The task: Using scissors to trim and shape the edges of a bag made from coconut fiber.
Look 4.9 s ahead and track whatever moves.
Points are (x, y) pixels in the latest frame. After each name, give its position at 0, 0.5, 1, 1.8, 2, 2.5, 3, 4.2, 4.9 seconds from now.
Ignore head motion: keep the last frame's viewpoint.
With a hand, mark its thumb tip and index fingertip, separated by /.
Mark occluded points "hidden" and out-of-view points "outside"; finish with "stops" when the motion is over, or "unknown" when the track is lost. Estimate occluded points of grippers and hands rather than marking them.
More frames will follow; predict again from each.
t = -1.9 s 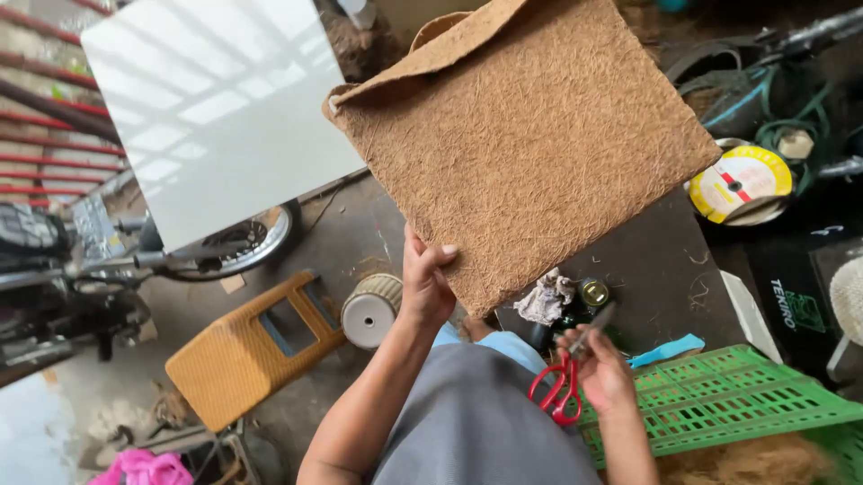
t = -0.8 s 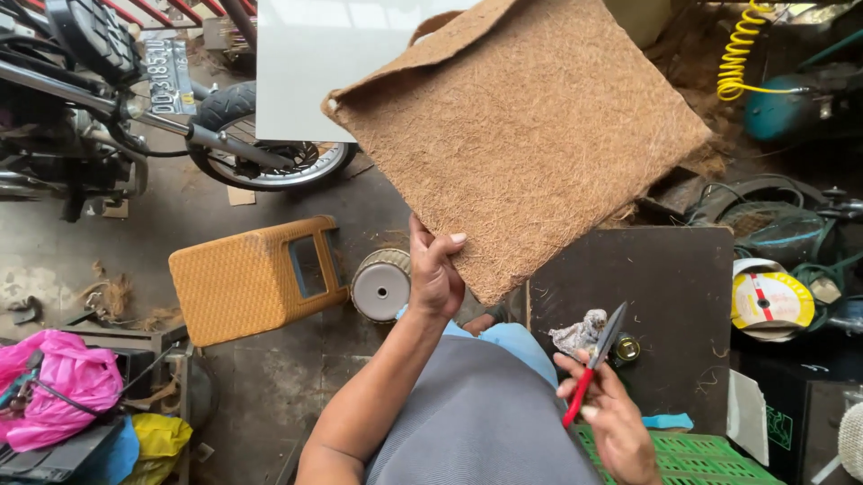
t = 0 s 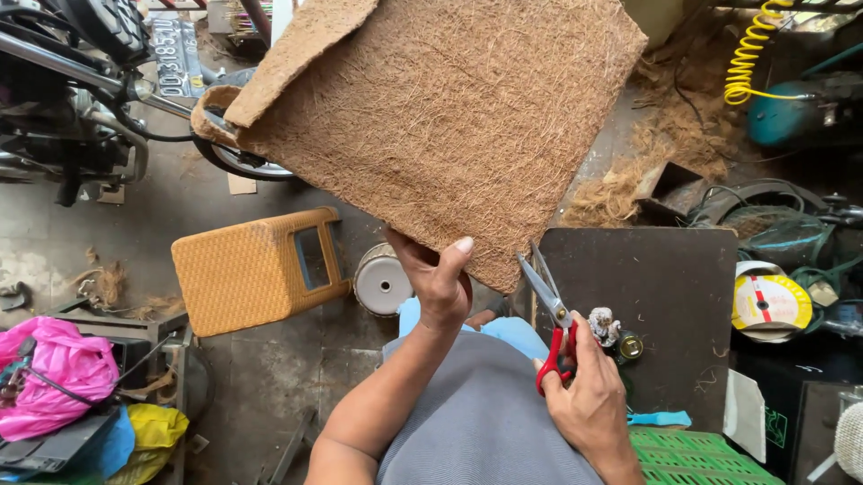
brown coconut fiber bag: (445, 121) (434, 117) (484, 94) (771, 334) (776, 347) (800, 366) (764, 352) (677, 329) (798, 406)
red-handled scissors: (560, 321) (559, 322) (646, 317) outside outside (820, 457) outside outside outside
left hand: (463, 242)/(410, 203) (458, 244)/(399, 199) (477, 258)/(430, 206) (705, 361)/(685, 321) (703, 367)/(689, 317) (716, 380)/(706, 329) (693, 370)/(689, 323) (623, 318)/(599, 269) (753, 374)/(716, 340)
right hand: (541, 367)/(577, 312) (546, 362)/(576, 313) (611, 342)/(640, 319) outside (855, 464)/(857, 468) (807, 453)/(813, 461) outside (719, 391)/(720, 360) (852, 449)/(842, 449)

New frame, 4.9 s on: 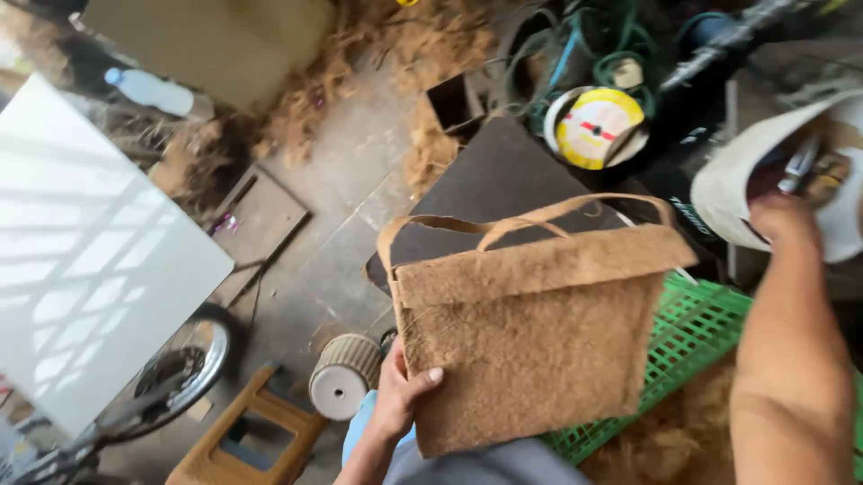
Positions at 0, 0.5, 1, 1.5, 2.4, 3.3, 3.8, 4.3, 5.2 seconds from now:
brown coconut fiber bag: (533, 337) (527, 315) (423, 311) (273, 366) outside outside outside outside outside
red-handled scissors: (793, 175) (788, 214) (750, 262) (275, 397) (50, 311) outside outside outside outside
left hand: (439, 373)/(433, 335) (428, 360)/(423, 321) (341, 385)/(337, 345) (219, 466)/(213, 438) outside outside outside outside outside
right hand: (758, 207)/(759, 207) (785, 209)/(784, 203) (733, 269)/(745, 253) (347, 440)/(312, 372) (134, 339)/(59, 287) outside outside outside outside

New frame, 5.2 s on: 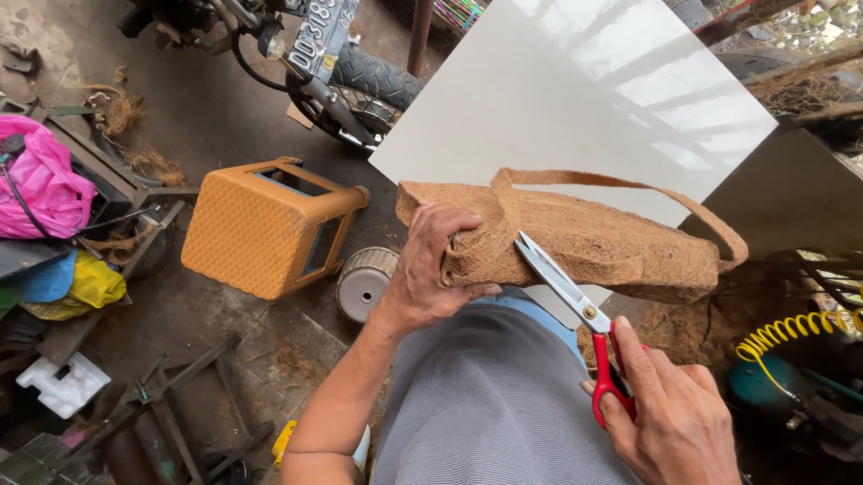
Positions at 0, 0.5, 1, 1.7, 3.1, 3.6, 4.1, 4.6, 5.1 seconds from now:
brown coconut fiber bag: (566, 245) (568, 244) (571, 241) (513, 219) (532, 231) (523, 234) (522, 238) (521, 239) (534, 241)
red-handled scissors: (595, 318) (592, 325) (591, 310) (652, 305) (645, 297) (644, 309) (659, 281) (677, 278) (665, 296)
left hand: (501, 291)/(476, 224) (505, 292)/(478, 221) (491, 284)/(466, 214) (412, 240)/(379, 158) (594, 194)/(583, 173) (591, 190)/(597, 182) (592, 196)/(599, 183) (588, 194)/(605, 174) (586, 201)/(609, 168)
right hand: (601, 383)/(623, 322) (590, 391)/(623, 328) (584, 371)/(618, 315) (634, 364)/(675, 313) (628, 351)/(666, 304) (627, 369)/(665, 320) (653, 348)/(686, 288) (650, 338)/(705, 288) (647, 361)/(689, 303)

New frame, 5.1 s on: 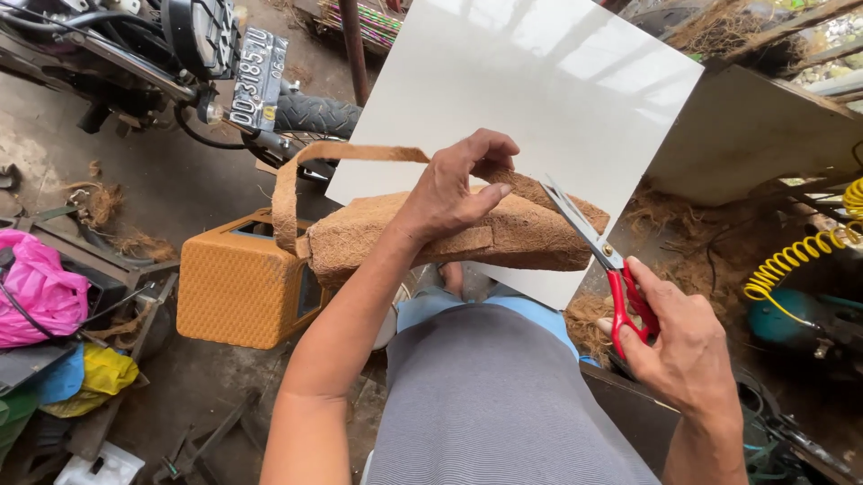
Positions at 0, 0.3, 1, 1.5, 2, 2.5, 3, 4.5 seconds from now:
brown coconut fiber bag: (465, 237) (464, 238) (461, 236) (461, 242) (458, 240) (460, 229) (456, 215) (453, 191)
red-handled scissors: (610, 259) (605, 251) (631, 289) (645, 261) (638, 251) (616, 256) (600, 249) (592, 225)
left hand: (503, 188)/(513, 153) (501, 191)/(517, 153) (506, 183)/(521, 145) (505, 189)/(527, 153) (503, 185)/(527, 150) (524, 162)/(538, 133) (444, 156)/(450, 144) (426, 263)/(435, 260)
right hand: (609, 326)/(632, 261) (617, 316)/(631, 255) (641, 360)/(641, 287) (678, 318)/(651, 261) (674, 309)/(646, 249) (641, 311)/(620, 254) (619, 303)/(612, 251) (591, 279)/(609, 226)

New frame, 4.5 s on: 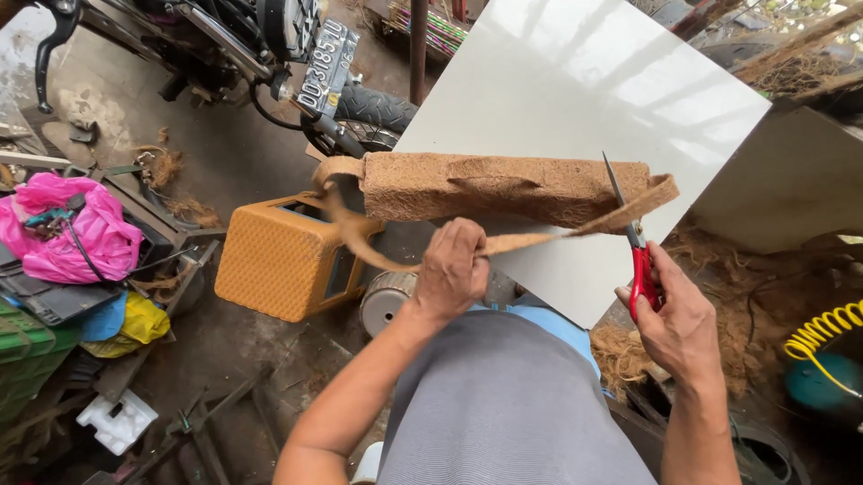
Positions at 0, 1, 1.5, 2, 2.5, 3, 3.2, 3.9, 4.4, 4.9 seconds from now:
brown coconut fiber bag: (502, 189) (513, 215) (555, 156) (600, 92) (491, 139) (492, 140) (495, 139) (521, 148) (541, 148) (565, 191)
red-handled scissors: (636, 240) (660, 232) (661, 267) (748, 270) (641, 245) (608, 246) (612, 261) (608, 277) (618, 285) (646, 288)
left hand: (467, 252)/(477, 250) (433, 297)/(448, 258) unknown
right hand: (628, 294)/(653, 243) (649, 283)/(678, 236) (657, 324)/(681, 268) (712, 319)/(753, 278) (627, 286)/(649, 253) (599, 286)/(620, 254) (600, 300)/(628, 275) (594, 307)/(612, 288) (605, 311)/(622, 295) (626, 316)/(648, 301)

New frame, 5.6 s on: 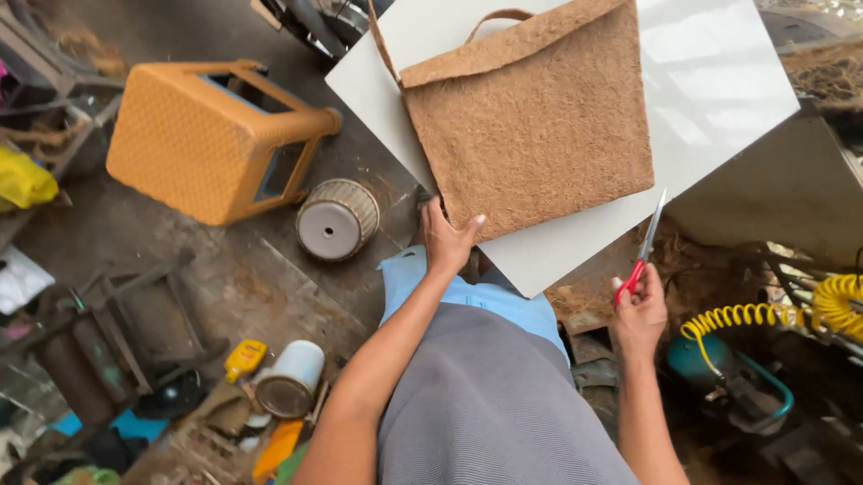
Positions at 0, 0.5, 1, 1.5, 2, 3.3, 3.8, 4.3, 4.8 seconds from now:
brown coconut fiber bag: (533, 119) (539, 118) (534, 126) (534, 126) (534, 126) (542, 134) stops
red-handled scissors: (643, 253) (665, 207) (655, 229) (604, 256) (625, 242) (635, 225) (627, 228) (620, 230) (637, 225)
left hand: (482, 216)/(436, 194) (475, 213)/(448, 201) (508, 228)/(480, 212) (613, 247)/(612, 243) (627, 232)/(622, 229) (581, 194)/(577, 205) stops
right hand: (617, 281)/(648, 265) (646, 241)/(677, 214) (634, 269)/(673, 235) (596, 304)/(624, 257) (627, 282)/(643, 244) (643, 268)/(656, 222) (621, 266)/(646, 226) (602, 266)/(634, 231) (646, 265)/(658, 222)

